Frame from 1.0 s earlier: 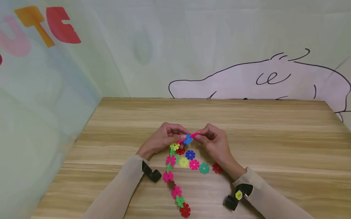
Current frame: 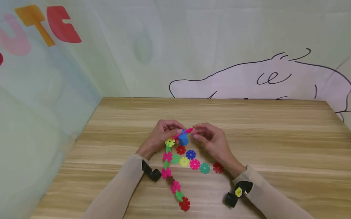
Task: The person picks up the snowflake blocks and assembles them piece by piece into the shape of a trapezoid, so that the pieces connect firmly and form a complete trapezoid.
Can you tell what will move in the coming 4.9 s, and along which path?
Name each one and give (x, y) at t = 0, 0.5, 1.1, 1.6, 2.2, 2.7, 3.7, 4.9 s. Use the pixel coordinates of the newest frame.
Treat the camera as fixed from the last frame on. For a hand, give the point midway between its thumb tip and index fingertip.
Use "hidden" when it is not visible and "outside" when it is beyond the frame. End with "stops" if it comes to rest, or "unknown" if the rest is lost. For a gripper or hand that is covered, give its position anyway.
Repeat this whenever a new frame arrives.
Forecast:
chain of connected snowflake blocks: (168, 157) (166, 155) (166, 155) (166, 155) (168, 156) (168, 157) (168, 158) (170, 172)
pink snowflake block: (189, 131) (187, 130) (188, 130) (188, 130) (190, 132) (191, 134) (188, 134) (182, 137)
light blue snowflake block: (184, 142) (184, 141) (191, 135) (199, 130) (198, 129) (197, 131) (196, 133) (187, 132)
right hand: (186, 132) (178, 134) (183, 133) (192, 128) (192, 128) (190, 129) (188, 133) (190, 126)

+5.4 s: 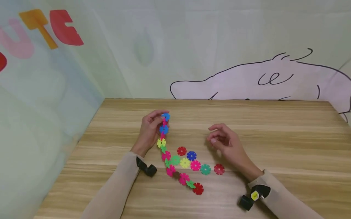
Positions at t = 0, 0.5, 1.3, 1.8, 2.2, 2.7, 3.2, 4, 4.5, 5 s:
chain of connected snowflake blocks: (167, 156) (176, 150) (177, 168) (179, 169) (180, 170) stops
pink snowflake block: (165, 123) (163, 122) (170, 136) (172, 136) (174, 137) (176, 138) (177, 138) (178, 137) (179, 137) (176, 136)
light blue snowflake block: (166, 117) (163, 116) (172, 129) (175, 130) stops
teal snowflake block: (205, 169) (215, 155) (215, 154) (210, 143) (193, 136) (189, 135) (185, 133) (184, 131) (184, 132) (182, 133)
left hand: (161, 115) (157, 114) (167, 127) (170, 127) stops
right hand: (203, 134) (211, 147) (206, 152) (202, 141) (186, 136) (183, 134) (178, 134) (178, 135) (178, 136) (177, 132)

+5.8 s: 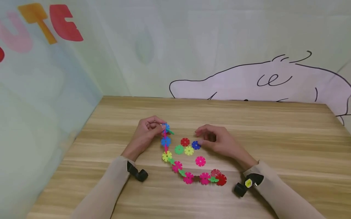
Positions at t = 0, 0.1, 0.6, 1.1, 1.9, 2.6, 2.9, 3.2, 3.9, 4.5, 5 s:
chain of connected snowflake blocks: (177, 167) (177, 166) (178, 165) (179, 164) (193, 164) (194, 166) (193, 166) (193, 166) (194, 166) (193, 167) (190, 168)
pink snowflake block: (165, 134) (165, 134) (165, 133) (166, 133) (171, 138) stops
light blue snowflake block: (166, 128) (166, 127) (166, 126) (166, 126) (168, 132) (170, 133) stops
teal snowflake block: (171, 132) (171, 132) (171, 130) (172, 130) (175, 133) (177, 135) stops
dark blue snowflake block: (196, 145) (196, 145) (198, 142) (199, 137) (184, 135) (182, 136) (182, 137) stops
red snowflake block: (216, 174) (216, 174) (216, 174) (216, 174) (216, 174) (216, 174) (216, 174) (216, 174) (216, 174) (213, 158) (204, 144)
left hand: (160, 125) (160, 125) (160, 123) (160, 124) (161, 130) (163, 131) (163, 132) (163, 131) (163, 131) (164, 130) (166, 129)
right hand: (190, 138) (186, 140) (188, 138) (190, 136) (178, 133) (177, 134) (176, 135) (176, 134) (209, 148) (210, 152) (205, 143)

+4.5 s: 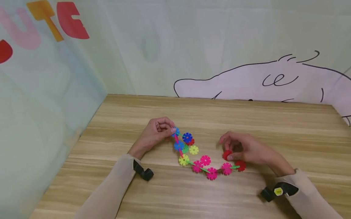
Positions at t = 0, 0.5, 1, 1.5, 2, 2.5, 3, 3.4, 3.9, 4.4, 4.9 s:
chain of connected snowflake blocks: (197, 166) (195, 167) (196, 167) (196, 167) (197, 167) (193, 168) (191, 168) (190, 168) (189, 170) (186, 168) (182, 167)
light blue snowflake block: (175, 131) (175, 133) (176, 132) (175, 132) (175, 132) (175, 132) (174, 131) (174, 132) (168, 134) (161, 135) (156, 136)
teal snowflake block: (181, 135) (181, 136) (181, 135) (181, 135) (181, 135) (180, 134) (179, 133) (179, 133) (173, 134) (166, 135) hidden
dark blue snowflake block: (187, 137) (187, 138) (187, 138) (187, 137) (188, 137) (186, 137) (185, 135) (185, 135) (182, 138) (173, 136) (168, 136)
red snowflake block: (228, 155) (218, 142) (207, 140) (198, 142) (193, 142) (190, 142) (190, 138) (192, 137) (187, 138) (179, 138) (176, 138)
left hand: (169, 129) (170, 128) (170, 129) (170, 129) (170, 129) (169, 129) (169, 128) (169, 130) (178, 132) (172, 135) (167, 134)
right hand: (215, 151) (210, 142) (201, 139) (196, 143) (190, 144) (187, 144) (186, 142) (186, 142) (181, 142) (185, 143) (187, 143)

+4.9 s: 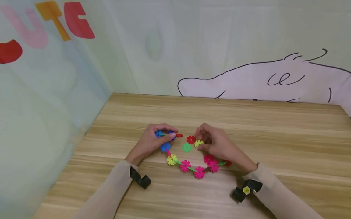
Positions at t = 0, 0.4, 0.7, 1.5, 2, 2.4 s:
yellow snowflake block: (199, 145) (194, 136) (191, 135) (188, 135) stops
right hand: (190, 142) (186, 136) (184, 134) (181, 134) (180, 135) (184, 130)

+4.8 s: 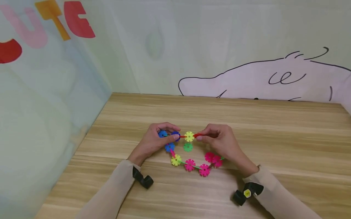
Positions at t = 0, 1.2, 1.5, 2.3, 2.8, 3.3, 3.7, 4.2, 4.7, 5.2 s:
chain of connected snowflake blocks: (190, 165) (188, 167) (189, 167) (188, 169) (188, 169) (188, 169) (189, 168) (197, 176) (192, 170) (194, 169)
pink snowflake block: hidden hidden hidden hidden hidden hidden hidden (165, 157) (156, 167) (158, 167)
light blue snowflake block: (163, 134) (163, 134) (163, 134) (163, 135) (163, 135) (163, 135) (163, 135) (160, 153) (150, 165) (151, 166)
teal snowflake block: (169, 136) (169, 135) (169, 136) (169, 136) (169, 136) (169, 136) (168, 136) (167, 151) (156, 161) (157, 161)
dark blue snowflake block: (175, 136) (176, 136) (176, 136) (176, 137) (176, 137) (176, 137) (175, 136) (174, 148) (162, 156) (163, 156)
red snowflake block: (183, 137) (183, 138) (183, 138) (183, 138) (183, 138) (183, 139) (182, 137) (181, 146) hidden hidden
yellow snowflake block: (189, 136) (189, 138) (190, 138) (189, 138) (189, 138) (189, 139) (188, 138) (187, 144) (174, 148) (174, 146)
red snowflake block: (198, 135) (198, 138) (198, 138) (198, 138) (197, 138) (197, 140) (196, 139) (194, 141) (186, 140) (178, 140)
pink snowflake block: (210, 157) (210, 157) (210, 157) (213, 150) (208, 141) (205, 140) (202, 140) (201, 138) (185, 137) (183, 134)
right hand: (190, 137) (193, 136) (199, 143) (203, 148) (201, 141) (198, 139) (194, 138) (191, 133) (180, 128) (179, 139)

